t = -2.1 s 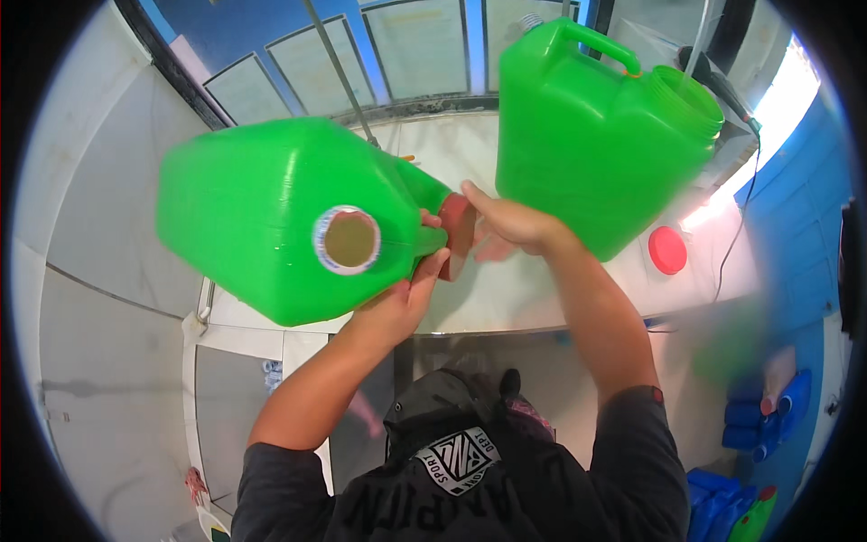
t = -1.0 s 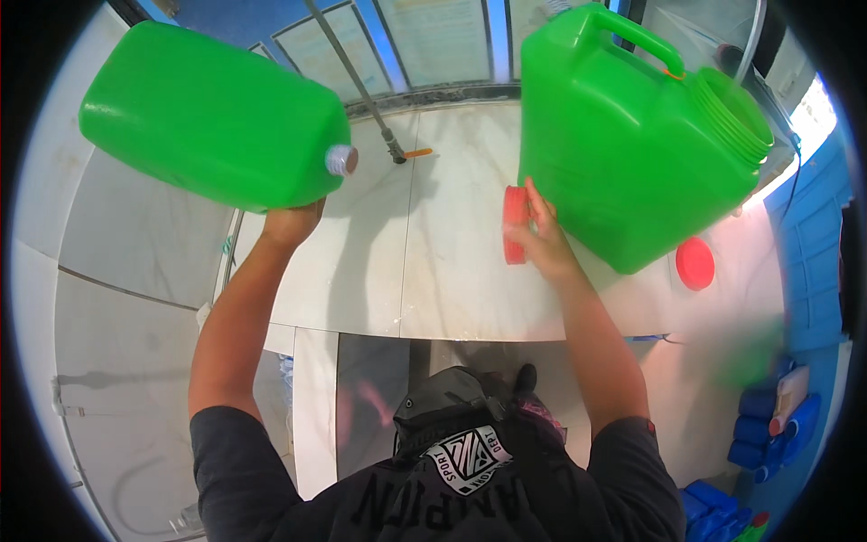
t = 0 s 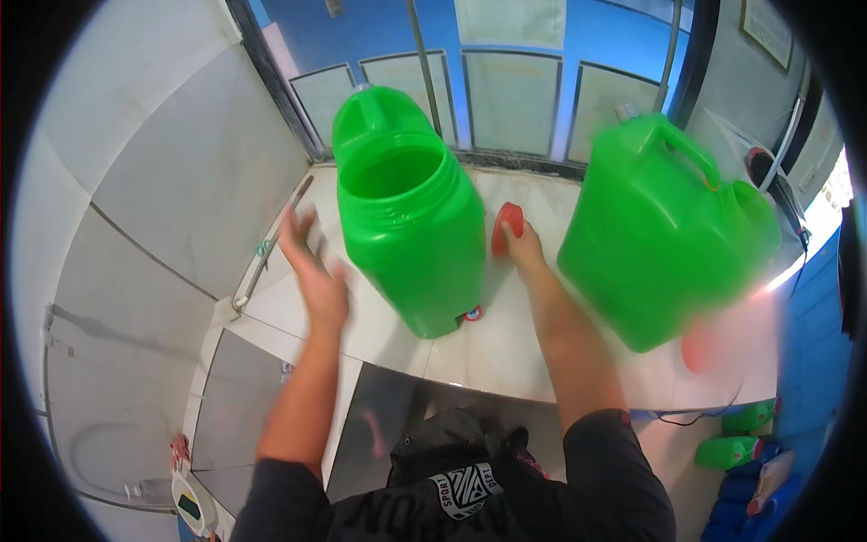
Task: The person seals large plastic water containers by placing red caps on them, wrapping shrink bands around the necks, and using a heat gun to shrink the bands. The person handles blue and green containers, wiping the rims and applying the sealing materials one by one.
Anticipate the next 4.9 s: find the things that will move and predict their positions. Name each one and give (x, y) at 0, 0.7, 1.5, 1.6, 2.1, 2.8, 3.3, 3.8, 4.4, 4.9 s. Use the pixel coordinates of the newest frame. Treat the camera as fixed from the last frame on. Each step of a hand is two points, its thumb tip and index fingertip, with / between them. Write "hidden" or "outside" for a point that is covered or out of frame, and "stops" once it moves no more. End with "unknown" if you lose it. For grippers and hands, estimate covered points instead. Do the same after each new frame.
red screw cap: (507, 228) (573, 328) (578, 341) stops
printed shrink band: hidden hidden hidden hidden hidden hidden (753, 253) (687, 381) (708, 384) (705, 364)
left hand: (366, 239)/(295, 200) (441, 324)/(445, 334) (525, 324)/(520, 324) (557, 351)/(543, 342) (613, 399)/(607, 373) (590, 421)/(578, 394) (626, 403)/(620, 376) (691, 373)/(682, 358) (692, 398)/(707, 396) (698, 373)/(702, 363)
right hand: (502, 221)/(506, 218) (559, 354)/(570, 318) (731, 278)/(734, 271) (729, 260)/(734, 253) (730, 243)/(733, 239) (721, 248)/(721, 244) (746, 248)/(734, 248) (705, 370)/(698, 371) (714, 384)/(699, 377) (707, 359)/(699, 357)

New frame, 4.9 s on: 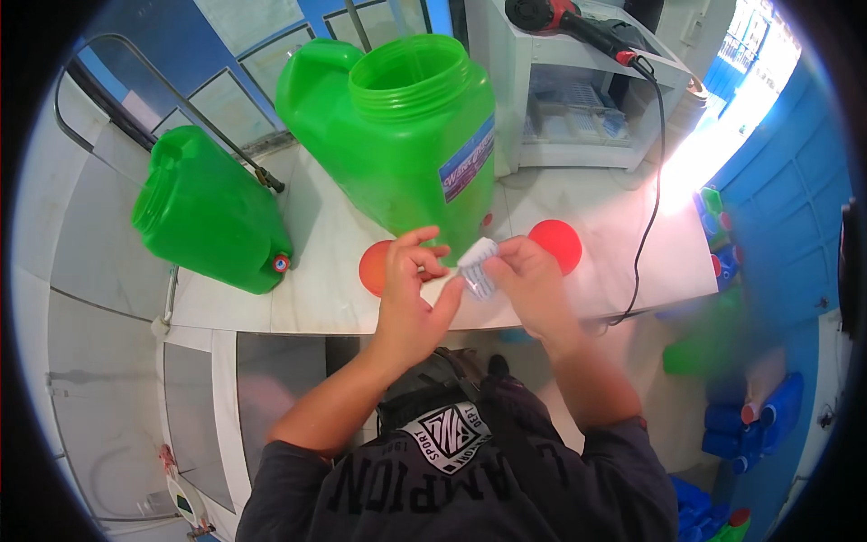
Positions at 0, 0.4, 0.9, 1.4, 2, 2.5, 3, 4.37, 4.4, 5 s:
red and black heat gun: (562, 22) (562, 22) (555, 15) (572, 7) (766, 227) (359, 257) (330, 246) outside outside (551, 15)
printed shrink band: (477, 268) (441, 271) (329, 300) (301, 305) (280, 267) stops
left hand: (458, 281)/(443, 268) (424, 272)/(431, 266) (329, 305)/(327, 300) (302, 301)/(300, 306) (288, 264)/(288, 274) (307, 268)/(278, 267) (311, 272)/(284, 265) (363, 313)/(350, 288) (363, 313)/(350, 288) (355, 317)/(343, 284)
right hand: (486, 261)/(482, 260) (452, 278)/(457, 268) (565, 32)/(597, 27) (584, 20)/(604, 32) (687, 369)/(667, 219) (375, 299)/(383, 287) (339, 285)/(347, 276) (620, 44)/(622, 47) (604, 36)/(608, 35) (535, 251)/(532, 235)

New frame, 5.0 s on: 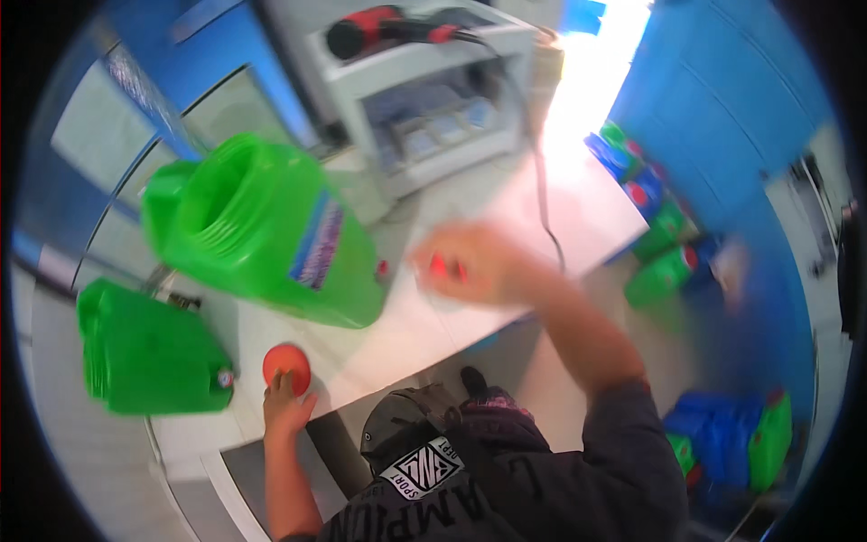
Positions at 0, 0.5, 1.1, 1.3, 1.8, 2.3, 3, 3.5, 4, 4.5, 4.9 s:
green plastic water container: (771, 440) (771, 440) (771, 440) (771, 440) (771, 440) (766, 444) outside hidden outside outside (143, 516)
red screw cap: (776, 397) (776, 397) (776, 397) (776, 397) (776, 397) (774, 396) outside outside (260, 541) (292, 440) (233, 453)
left hand: (313, 398)/(289, 372) (350, 368)/(344, 348) (604, 375)/(609, 359) (672, 393)/(677, 381) (754, 401)/(764, 405) (755, 408)/(760, 413) unknown
right hand: (436, 285)/(428, 269) (542, 528)/(543, 533) (537, 523)/(531, 525) (540, 539)/(533, 539) (502, 499)/(491, 499) (534, 428)/(522, 429) (441, 463)/(431, 458) outside (243, 517)/(252, 485) (302, 460)/(277, 403) (257, 482)/(207, 418)

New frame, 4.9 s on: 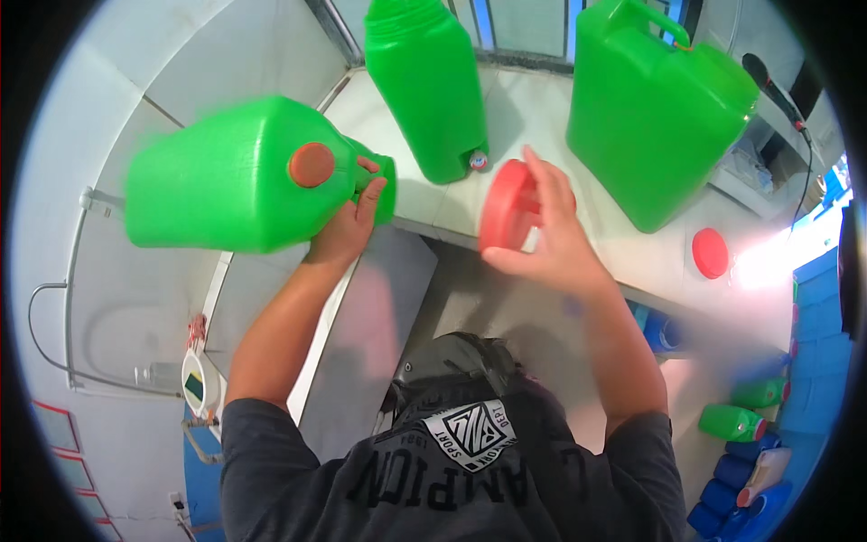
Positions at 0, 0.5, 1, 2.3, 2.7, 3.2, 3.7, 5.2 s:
green plastic water container: (257, 179) (285, 182) (269, 145) (333, 149) stops
red screw cap: (507, 211) (406, 173) (329, 206) (281, 49) stops
left hand: (378, 180)/(367, 171) (342, 168)/(326, 142) (267, 96)/(274, 105) (252, 118)/(245, 107) (237, 123)/(211, 108) (242, 131)/(215, 117) (246, 130)/(215, 116) (680, 221)/(674, 203)
right hand: (495, 257)/(532, 160) (396, 224)/(425, 115) (403, 193)/(445, 119) (742, 231)/(749, 226) (765, 189)/(765, 185) (762, 182)/(759, 183) (761, 182)/(759, 187) (715, 217)/(711, 222)

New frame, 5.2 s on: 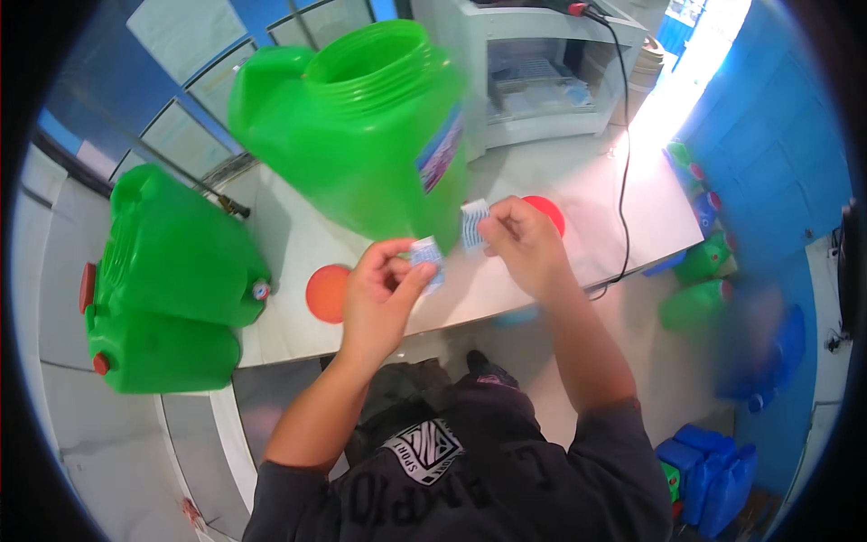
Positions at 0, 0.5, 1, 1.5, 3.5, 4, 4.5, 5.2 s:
red and black heat gun: (562, 5) (562, 5) (562, 5) (562, 5) hidden (207, 284) (172, 349) (163, 345)
printed shrink band: (427, 262) (336, 330) (367, 294) (450, 270) (102, 363) (101, 360) stops
printed shrink band: (474, 225) (575, 87) hidden hidden hidden hidden hidden hidden
left hand: (427, 268)/(416, 247) (339, 332)/(333, 323) (364, 320)/(368, 304) (444, 289)/(424, 253) (99, 369)/(101, 370) (108, 362)/(93, 351) (116, 363)/(89, 333) (122, 369)/(79, 339)
right hand: (480, 224)/(482, 228) (577, 88)/(581, 90) (531, 134)/(529, 138) (461, 268)/(462, 265) unknown

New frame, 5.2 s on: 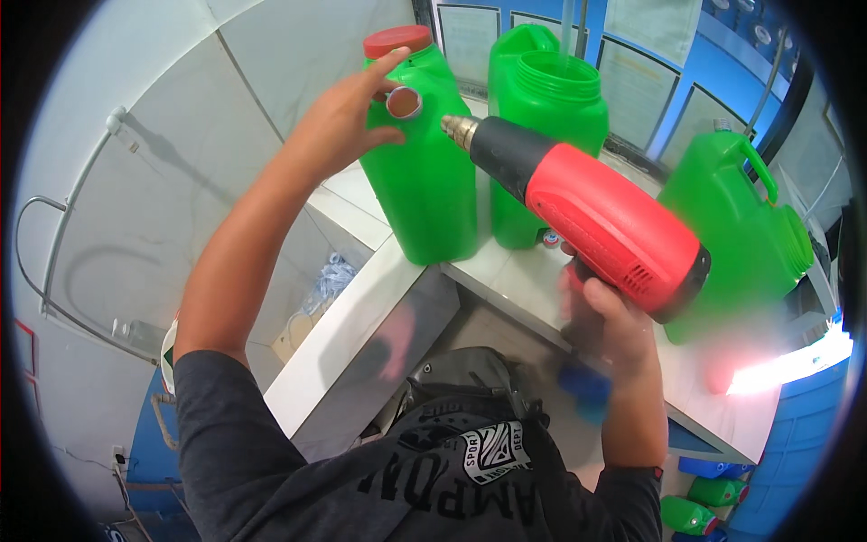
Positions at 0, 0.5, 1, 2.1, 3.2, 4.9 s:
red screw cap: (718, 371) (718, 371) (718, 371) (718, 371) (673, 373) (764, 213)
red and black heat gun: (589, 206) (705, 228) hidden (821, 247) stops
green plastic water container: (423, 165) (423, 161) (417, 165) (372, 143) (433, 152) (433, 152)
red screw cap: (397, 39) (399, 40) (400, 40) (332, 93) (403, 71) (403, 71)
printed shrink band: (404, 103) (395, 103) (380, 105) hidden hidden hidden
left hand: (397, 139)/(401, 54) (402, 118)/(374, 86) (396, 104)/(363, 91) (311, 86)/(316, 68) (702, 383)/(707, 339) (800, 278)/(796, 211)
right hand: (592, 283)/(574, 246) (708, 346)/(661, 283) unknown

